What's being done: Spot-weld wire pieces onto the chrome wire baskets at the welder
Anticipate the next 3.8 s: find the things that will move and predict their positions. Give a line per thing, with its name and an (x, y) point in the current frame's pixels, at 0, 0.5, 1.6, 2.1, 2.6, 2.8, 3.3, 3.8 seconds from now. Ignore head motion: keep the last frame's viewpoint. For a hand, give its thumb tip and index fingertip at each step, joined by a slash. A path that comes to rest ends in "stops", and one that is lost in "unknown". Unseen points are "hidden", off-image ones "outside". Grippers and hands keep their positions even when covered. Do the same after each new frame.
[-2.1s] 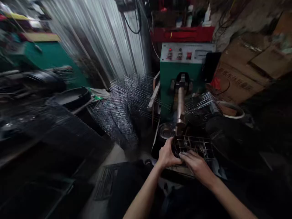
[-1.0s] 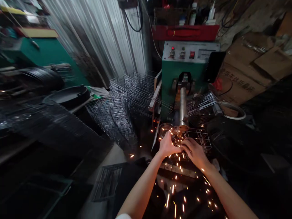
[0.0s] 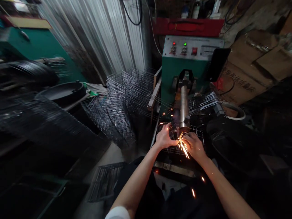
chrome wire basket: (185, 140) (183, 142) (192, 163) (195, 157) (195, 154) (195, 152) (192, 148) (190, 146)
left hand: (178, 142)/(171, 122) (170, 157)/(163, 139) (179, 171)/(174, 146) (181, 166)/(175, 142) (182, 163)/(176, 140) (182, 160)/(175, 138) (181, 155)/(175, 134) (179, 149)/(174, 131)
right hand: (183, 140)/(181, 142) (206, 158)/(208, 156) (181, 169)/(177, 166) (190, 167)/(180, 161) (187, 163)/(180, 158) (187, 159)/(179, 155) (186, 153)/(182, 151) (185, 147)/(183, 147)

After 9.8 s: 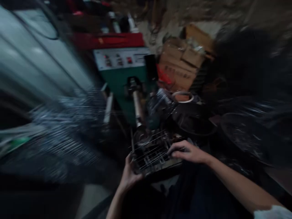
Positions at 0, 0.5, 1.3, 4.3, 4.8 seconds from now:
chrome wire basket: (151, 152) (149, 156) (149, 152) (154, 160) (154, 153)
left hand: (146, 172)/(134, 154) (144, 177)/(131, 157) (144, 173)/(131, 153) (148, 164)/(142, 148) (153, 165)/(143, 149)
right hand: (172, 155)/(168, 155) (157, 157)/(156, 157) (159, 153)/(152, 153) (162, 172)/(160, 170) (157, 161)/(152, 158)

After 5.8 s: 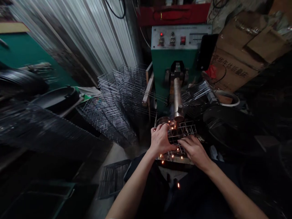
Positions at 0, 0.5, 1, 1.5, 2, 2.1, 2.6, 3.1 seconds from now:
chrome wire basket: (179, 139) (175, 131) (173, 130) (178, 149) (180, 151) (182, 148) (181, 143) (180, 139)
short wire pieces: hidden hidden (203, 137) (209, 158) hidden hidden hidden hidden
left hand: (176, 144)/(170, 126) (174, 132)/(167, 117) (162, 142)/(151, 120) (160, 157)/(156, 134) (175, 160)/(173, 135) (175, 157)/(173, 135) (174, 151)/(171, 130) (174, 145)/(170, 125)
right hand: (184, 144)/(177, 140) (180, 130)/(181, 131) (205, 138)/(206, 137) (207, 156)/(207, 154) (182, 158)/(179, 156) (184, 155)/(177, 151) (186, 151)/(178, 145) (185, 143)/(178, 140)

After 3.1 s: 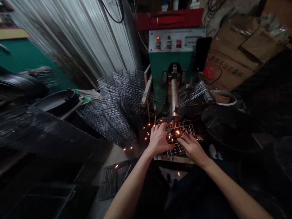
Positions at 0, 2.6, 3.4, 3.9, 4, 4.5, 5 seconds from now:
chrome wire basket: (178, 139) (175, 147) (179, 148) (181, 144) (182, 142) (177, 139) (174, 135)
left hand: (172, 144)/(168, 125) (171, 157)/(169, 136) (176, 158)/(173, 133) (175, 156)/(172, 133) (176, 153)/(172, 130) (175, 146)/(171, 124) (173, 136)/(169, 117)
right hand: (183, 142)/(176, 139) (183, 160)/(176, 158) (182, 155)/(176, 153) (184, 154)/(177, 151) (184, 152)/(177, 148) (183, 144)/(176, 141) (179, 133)/(181, 132)

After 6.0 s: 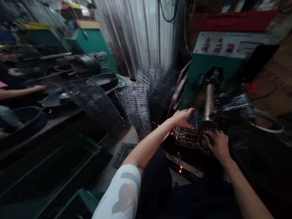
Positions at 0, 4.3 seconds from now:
left hand: (193, 127)/(194, 109) (163, 104)/(161, 98)
right hand: (204, 136)/(203, 134) (197, 164)/(195, 167)

